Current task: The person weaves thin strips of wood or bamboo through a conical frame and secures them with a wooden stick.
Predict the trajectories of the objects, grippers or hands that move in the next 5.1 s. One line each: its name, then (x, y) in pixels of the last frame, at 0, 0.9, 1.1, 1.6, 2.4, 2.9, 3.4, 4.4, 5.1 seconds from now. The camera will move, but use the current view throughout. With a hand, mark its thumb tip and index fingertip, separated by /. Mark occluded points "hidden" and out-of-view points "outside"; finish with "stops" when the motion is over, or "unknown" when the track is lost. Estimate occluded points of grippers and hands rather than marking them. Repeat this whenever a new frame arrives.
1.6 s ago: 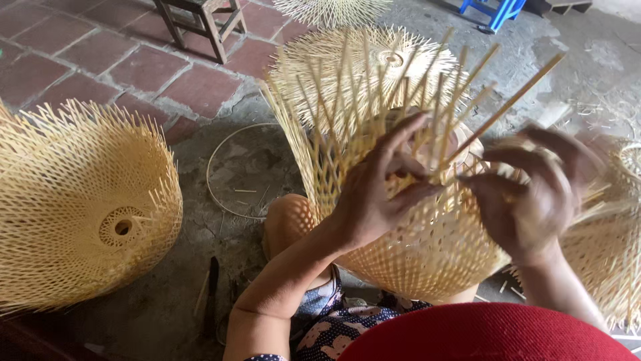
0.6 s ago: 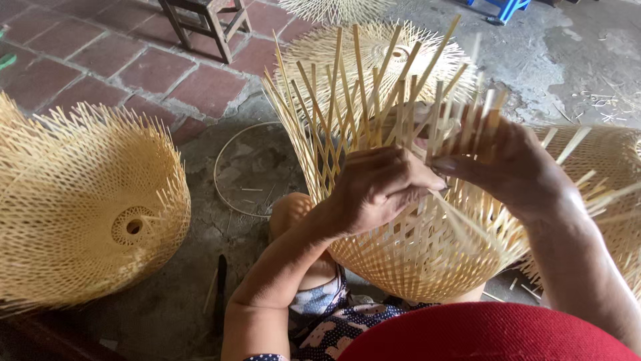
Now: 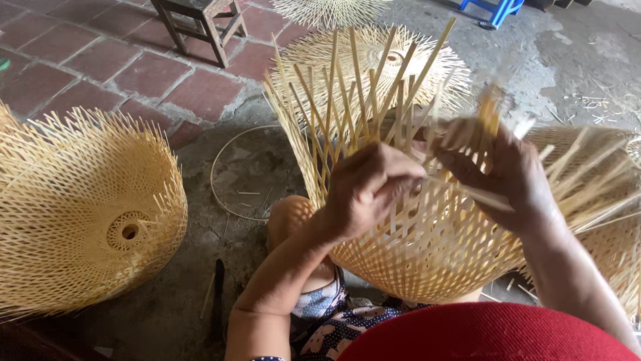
conical woven bamboo frame: (421, 216) (434, 204) (475, 186) (488, 154) (420, 153) (425, 151) (439, 139) (417, 137) (415, 143)
thin wooden stick: (488, 115) (540, 116) (541, 136) (544, 164) (545, 185) (541, 189) hidden hidden hidden
left hand: (423, 176)/(420, 170) (326, 148)/(326, 145) (287, 133)/(284, 129) (347, 131)/(344, 121) (361, 109)/(341, 90) (404, 138)/(396, 113) (408, 140)/(401, 114) (415, 151)/(407, 126) (415, 155)/(412, 126)
right hand: (449, 158)/(452, 144) (475, 143)/(471, 144) (492, 180)/(493, 177) (545, 194)/(554, 188) (530, 171)/(529, 174) (522, 179)/(522, 181) (467, 144)/(473, 117) (507, 107)/(522, 83) (442, 120)/(438, 110)

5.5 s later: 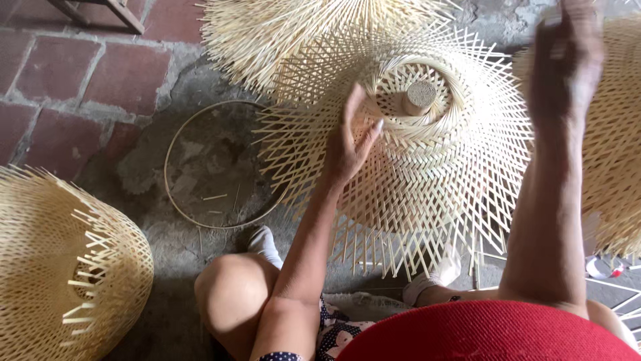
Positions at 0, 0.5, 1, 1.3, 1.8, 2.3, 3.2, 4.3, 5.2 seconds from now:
conical woven bamboo frame: (401, 140) (409, 138) (406, 118) (406, 118) (406, 118) (406, 118) (423, 120) (415, 114) (414, 85)
thin wooden stick: hidden hidden hidden (476, 241) hidden hidden (524, 116) (531, 79) (416, 118)
left hand: (383, 122)/(355, 84) (389, 139)/(376, 106) (362, 123)/(361, 99) (374, 132)/(366, 110) (389, 144)/(391, 125) (475, 202)/(481, 190) (325, 79)/(308, 76) (318, 89)/(305, 77) (428, 140)/(409, 104)
right hand: (516, 36)/(532, 4) (453, 109)/(456, 83) (550, 228)/(550, 220) (489, 245)/(490, 241) (487, 262)/(488, 262) (537, 210)/(526, 196) (519, 141)/(514, 144) (533, 110)/(520, 114) (453, 122)/(452, 110)

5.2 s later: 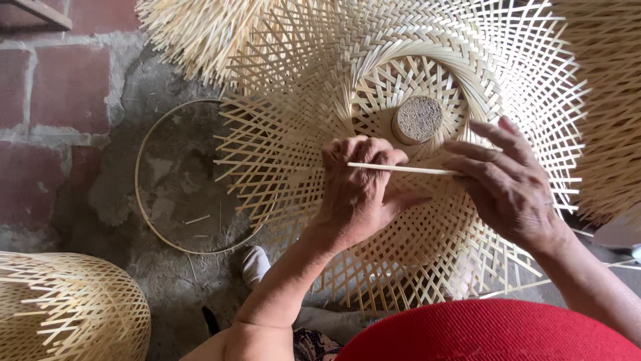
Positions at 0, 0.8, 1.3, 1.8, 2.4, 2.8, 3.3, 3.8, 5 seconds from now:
conical woven bamboo frame: (406, 140) (407, 145) (400, 150) (398, 154) (404, 152) (394, 154) (394, 140) (516, 122) outside
thin wooden stick: (411, 169) (404, 172) (563, 122) (548, 93) (582, 96) (432, 160) (437, 216) (531, 336) outside
left hand: (429, 204)/(401, 161) (430, 211)/(408, 169) (382, 165)/(365, 149) (282, 121)/(269, 115) (273, 123)/(231, 93) (261, 121)/(226, 94) (241, 137)/(213, 119) (125, 269)/(107, 234) (310, 273)/(336, 250)
right hand: (458, 174)/(457, 160) (442, 183)/(445, 164) (557, 133)/(552, 135) (543, 130)/(529, 139) (561, 134)/(548, 137) (459, 170)/(453, 157) (444, 194)/(454, 181) (549, 234)/(567, 220) outside

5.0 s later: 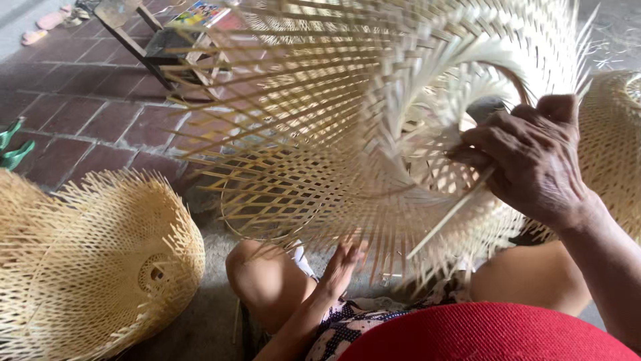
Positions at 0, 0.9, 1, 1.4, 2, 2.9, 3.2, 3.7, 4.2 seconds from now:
conical woven bamboo frame: (411, 130) (399, 148) (399, 147) (405, 132) (407, 129) (391, 132) (390, 132) (393, 135) (388, 139)
thin wooden stick: (451, 213) (434, 223) (434, 221) (406, 239) (406, 243) (421, 251) (424, 247) (418, 249) (424, 268)
left hand: (340, 240)/(363, 237) (398, 313)/(397, 296) (384, 321)/(389, 309) (392, 199)/(396, 184) (418, 174)/(420, 159) (424, 190)/(407, 163) (424, 192)/(409, 166) (419, 183)/(409, 166) (417, 192)/(407, 165)
right hand: (460, 155)/(466, 150) (431, 176)/(428, 173) (430, 172)/(424, 173) (422, 186)/(412, 168) (427, 196)/(426, 173) (420, 227)/(436, 197) (419, 224)/(438, 202) (413, 238)/(439, 207) (420, 229)/(435, 211)

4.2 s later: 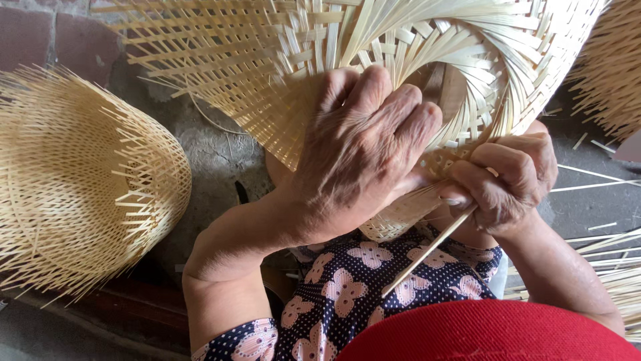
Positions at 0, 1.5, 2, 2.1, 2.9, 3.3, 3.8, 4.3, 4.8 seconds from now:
thin wooden stick: (431, 249) (430, 253) (419, 245) (421, 244) (416, 260) (417, 259) (417, 267) (425, 264) (424, 267)
left hand: (429, 153)/(415, 116) (437, 144)/(414, 125) (440, 135)/(429, 117) (436, 135)/(429, 112) (427, 139)/(426, 125) (432, 139)/(424, 124) (435, 147)/(429, 125) (437, 149)/(416, 145) (421, 160)/(412, 149)
right hand: (429, 195)/(453, 168) (426, 211)/(438, 187) (415, 207)/(443, 177) (414, 208)/(441, 175) (415, 221)/(419, 197) (408, 208)/(434, 185) (409, 211)/(427, 187) (427, 210)/(461, 193) (433, 207)/(444, 197)

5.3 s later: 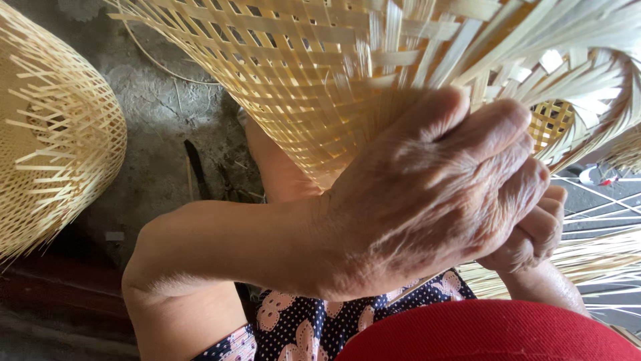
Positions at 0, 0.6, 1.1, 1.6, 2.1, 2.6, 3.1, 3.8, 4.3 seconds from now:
conical woven bamboo frame: (441, 60) (444, 61) (442, 62) (454, 74) (457, 73) (450, 66) (438, 71) (454, 60) (495, 56)
thin wooden stick: (421, 285) (449, 271) (460, 269) (474, 258) (470, 260) (463, 260) (453, 258) (470, 249) (485, 250)
left hand: (512, 187)/(491, 164) (497, 172)/(486, 162) (511, 198)/(511, 193) (414, 199)/(415, 194) (418, 200)/(426, 201) (425, 197)/(446, 188) (430, 188)/(432, 188) (446, 143)/(453, 130) (439, 141)/(434, 136)
right hand: (462, 202)/(498, 197) (452, 201)/(483, 201) (451, 212)/(482, 209) (451, 210)/(484, 202) (450, 207)/(477, 198) (448, 205)/(474, 191) (444, 209)/(460, 188) (451, 208)/(483, 184) (477, 194)/(494, 177)

